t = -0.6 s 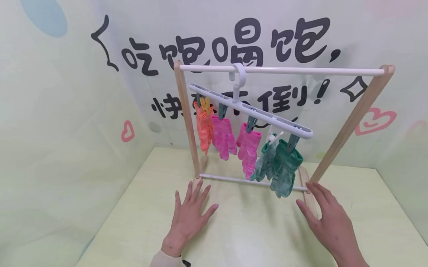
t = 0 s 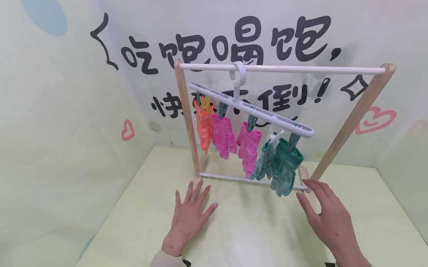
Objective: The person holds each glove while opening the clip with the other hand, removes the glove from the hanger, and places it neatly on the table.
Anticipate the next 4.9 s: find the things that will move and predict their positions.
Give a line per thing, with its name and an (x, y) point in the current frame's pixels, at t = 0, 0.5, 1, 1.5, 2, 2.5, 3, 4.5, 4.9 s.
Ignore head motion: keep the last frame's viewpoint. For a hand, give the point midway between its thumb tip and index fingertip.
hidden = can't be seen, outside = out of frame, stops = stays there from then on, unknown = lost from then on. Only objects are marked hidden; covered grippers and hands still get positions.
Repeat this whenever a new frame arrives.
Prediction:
left hand: (207, 195) (207, 195) (208, 195) (205, 194) (206, 192) (216, 178) (237, 168) (280, 142) (286, 137)
right hand: (294, 188) (285, 182) (284, 179) (283, 181) stops

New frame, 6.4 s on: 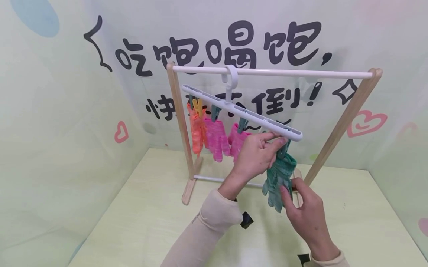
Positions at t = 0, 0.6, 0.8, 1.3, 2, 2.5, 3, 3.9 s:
green glove: (280, 180) (283, 183) (283, 186) (288, 189) (304, 188) (319, 191) (345, 198) (368, 211)
left hand: (280, 140) (279, 139) (279, 139) (279, 138) (277, 138) (273, 138) (270, 137) (266, 137)
right hand: (277, 187) (282, 187) (283, 188) (289, 189) (309, 189) (322, 188) (349, 189) (375, 199)

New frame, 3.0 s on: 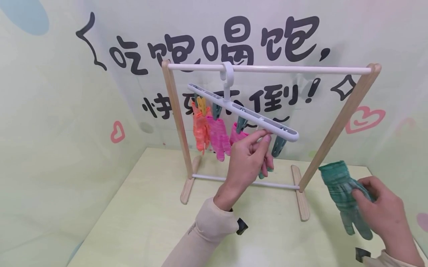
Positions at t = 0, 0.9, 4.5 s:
green glove: (344, 196) (367, 208) hidden
left hand: (268, 135) (264, 135) (234, 174)
right hand: (348, 187) (374, 196) unknown

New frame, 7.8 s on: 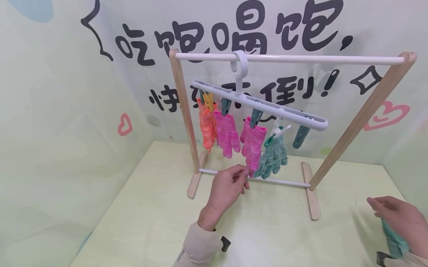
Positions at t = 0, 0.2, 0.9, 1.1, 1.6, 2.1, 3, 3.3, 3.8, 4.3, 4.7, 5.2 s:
green glove: (273, 156) (273, 156) (273, 156) (273, 156) (273, 156) (273, 156) (273, 156) (273, 156) (273, 162) (271, 164) (272, 165) (272, 167)
right hand: (366, 201) (347, 197) (302, 190) (294, 189) (286, 179) (277, 174) (273, 174) (272, 174) (268, 176) (268, 179) (266, 178) (263, 182)

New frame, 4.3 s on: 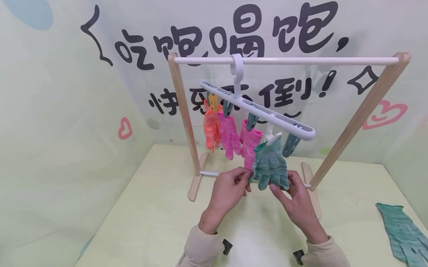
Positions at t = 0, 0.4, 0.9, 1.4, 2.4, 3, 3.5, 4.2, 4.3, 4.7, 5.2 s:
green glove: (270, 165) (271, 166) (271, 168) (272, 168) (273, 169) (277, 172) (276, 173) (278, 176) (278, 176) (281, 179) (288, 183)
left hand: (247, 175) (247, 175) (247, 175) (243, 172) (243, 149) (266, 134) (266, 135) (267, 137) stops
right hand: (268, 179) (266, 179) (263, 183) (265, 185) (265, 186) (265, 186) (265, 186) (271, 188) (272, 188) (278, 189) (288, 193)

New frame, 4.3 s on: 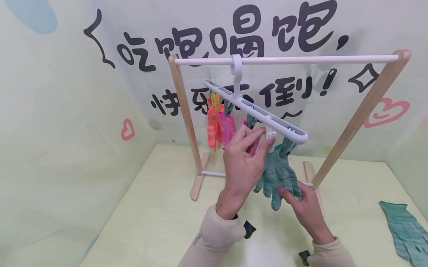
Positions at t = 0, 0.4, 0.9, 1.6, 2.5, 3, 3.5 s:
green glove: (279, 175) (282, 178) (288, 181) (300, 184) (321, 188) (332, 189) hidden
white clip hanger: (249, 108) (250, 109) (251, 109) (253, 109) (258, 104) stops
left hand: (266, 136) (267, 137) (268, 137) (270, 136) (271, 137) (266, 142) (251, 158)
right hand: (273, 187) (279, 188) (289, 192) (309, 196) unknown

